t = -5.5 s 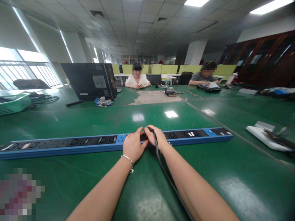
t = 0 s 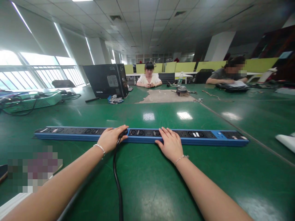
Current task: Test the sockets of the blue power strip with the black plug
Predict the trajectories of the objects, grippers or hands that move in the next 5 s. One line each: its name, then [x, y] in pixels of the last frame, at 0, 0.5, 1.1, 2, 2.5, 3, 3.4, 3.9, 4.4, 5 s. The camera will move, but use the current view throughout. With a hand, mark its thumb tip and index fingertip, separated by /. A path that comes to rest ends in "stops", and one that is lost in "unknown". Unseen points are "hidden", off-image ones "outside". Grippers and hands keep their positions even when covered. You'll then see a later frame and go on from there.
black plug with power cord: [123, 133] [122, 133] [123, 133] [98, 131] [98, 131] [98, 133] [99, 133] [101, 130] [106, 128] [105, 129]
left hand: [126, 136]/[128, 127] [127, 134]/[128, 127] [127, 132]/[127, 128] [103, 131]/[104, 127] [103, 133]/[104, 127] [103, 136]/[104, 127] [103, 137]/[104, 128] [105, 131]/[107, 125] [110, 127]/[111, 124] [110, 128]/[110, 123]
right hand: [157, 140]/[159, 130] [157, 140]/[159, 130] [158, 139]/[159, 130] [158, 139]/[160, 130] [158, 140]/[159, 130] [158, 139]/[160, 130] [158, 139]/[160, 130] [160, 137]/[162, 129] [163, 136]/[166, 127] [163, 136]/[165, 128]

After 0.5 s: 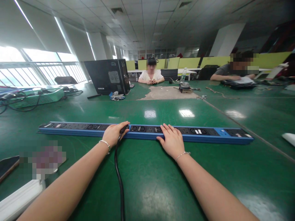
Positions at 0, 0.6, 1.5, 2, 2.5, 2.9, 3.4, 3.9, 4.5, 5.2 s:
black plug with power cord: [124, 129] [124, 128] [100, 126] [100, 127] [100, 128] [101, 128] [103, 125] [108, 124] stops
left hand: [129, 130]/[129, 123] [128, 128]/[129, 123] [105, 127]/[106, 122] [104, 128]/[105, 123] [105, 131]/[106, 123] [105, 132]/[106, 123] [107, 127]/[109, 121] [112, 123]/[112, 120] [111, 124]/[111, 119] [109, 123]/[110, 119]
right hand: [159, 136]/[161, 126] [160, 135]/[161, 126] [160, 135]/[161, 126] [160, 136]/[161, 126] [160, 135]/[161, 126] [160, 136]/[162, 126] [161, 133]/[164, 125] [165, 132]/[168, 124] stops

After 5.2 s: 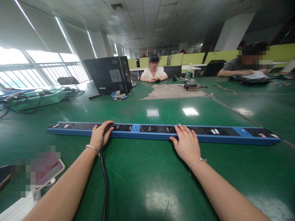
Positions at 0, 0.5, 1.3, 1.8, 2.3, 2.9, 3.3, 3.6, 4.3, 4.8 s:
black plug with power cord: [108, 127] [133, 125] [135, 128] [134, 128] [134, 128] [139, 123] [158, 124] [159, 124] [163, 129] [161, 130]
left hand: [111, 126]/[112, 122] [136, 126]/[138, 122] [138, 128]/[138, 123] [138, 129]/[139, 124] [136, 129]/[137, 124] [143, 124]/[143, 119] [162, 126]/[162, 121] [163, 126]/[162, 122] [166, 132]/[165, 124] [157, 131]/[159, 123]
right hand: [173, 136]/[175, 127] [172, 136]/[175, 127] [172, 136]/[175, 127] [172, 136]/[175, 127] [172, 136]/[174, 127] [172, 136]/[174, 127] [171, 136]/[174, 127] [171, 136]/[174, 127] [172, 137]/[174, 126] [160, 133]/[158, 128]

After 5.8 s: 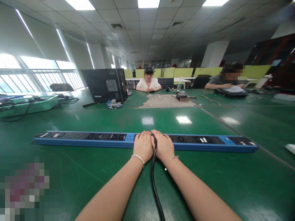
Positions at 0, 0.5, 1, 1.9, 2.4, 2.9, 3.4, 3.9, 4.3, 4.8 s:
black plug with power cord: [154, 139] [156, 138] [156, 137] [196, 137] [194, 138] [194, 138] [226, 137] [223, 137] stops
left hand: [151, 138]/[152, 133] [152, 137]/[152, 134] [152, 138]/[152, 134] [160, 146]/[152, 133] stops
right hand: [153, 137]/[151, 131] [153, 136]/[155, 131] [154, 135]/[154, 132] [191, 134]/[188, 132] [189, 137]/[189, 132] [191, 136]/[189, 132] [225, 135]/[219, 133] [218, 133]/[214, 132] [217, 137]/[213, 132] [218, 138]/[214, 134]

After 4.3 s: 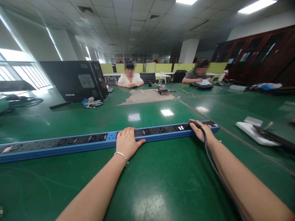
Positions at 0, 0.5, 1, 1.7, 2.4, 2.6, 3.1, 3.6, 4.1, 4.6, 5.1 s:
black plug with power cord: [195, 125] [196, 125] [213, 122] [204, 125] [204, 125] [204, 126] [203, 125] [204, 125] [197, 123] stops
right hand: [191, 124]/[189, 121] [192, 125]/[190, 122] [216, 121]/[208, 119] [199, 123]/[197, 121] [199, 124]/[198, 120] [200, 124]/[199, 121] [202, 126]/[199, 121] [201, 124]/[200, 120] [196, 123]/[194, 120] [195, 123]/[193, 122] [193, 125]/[191, 123]

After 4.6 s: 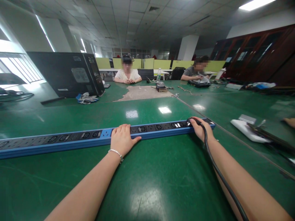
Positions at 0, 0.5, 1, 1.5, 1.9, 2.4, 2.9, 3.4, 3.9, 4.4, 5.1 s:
black plug with power cord: [193, 121] [192, 122] [192, 123] [193, 121] [171, 123] [170, 123] [169, 125] [169, 125] [170, 125] [150, 123] [134, 126]
left hand: [139, 137]/[131, 126] [140, 137]/[131, 126] [139, 137]/[131, 126] [140, 137]/[131, 126] [139, 137]/[131, 126] [139, 137]/[131, 126] [139, 137]/[131, 126] [139, 137]/[131, 126] [139, 137]/[131, 126] [139, 137]/[129, 123] [131, 130]/[132, 120]
right hand: [191, 120]/[190, 119] [189, 122]/[188, 120] [189, 123]/[189, 120] [196, 119]/[194, 118] [172, 122]/[170, 117] [167, 123]/[166, 119] [166, 126]/[165, 122] [166, 125]/[166, 122] [167, 124]/[166, 122] [149, 123]/[147, 121] [130, 125]/[133, 125]

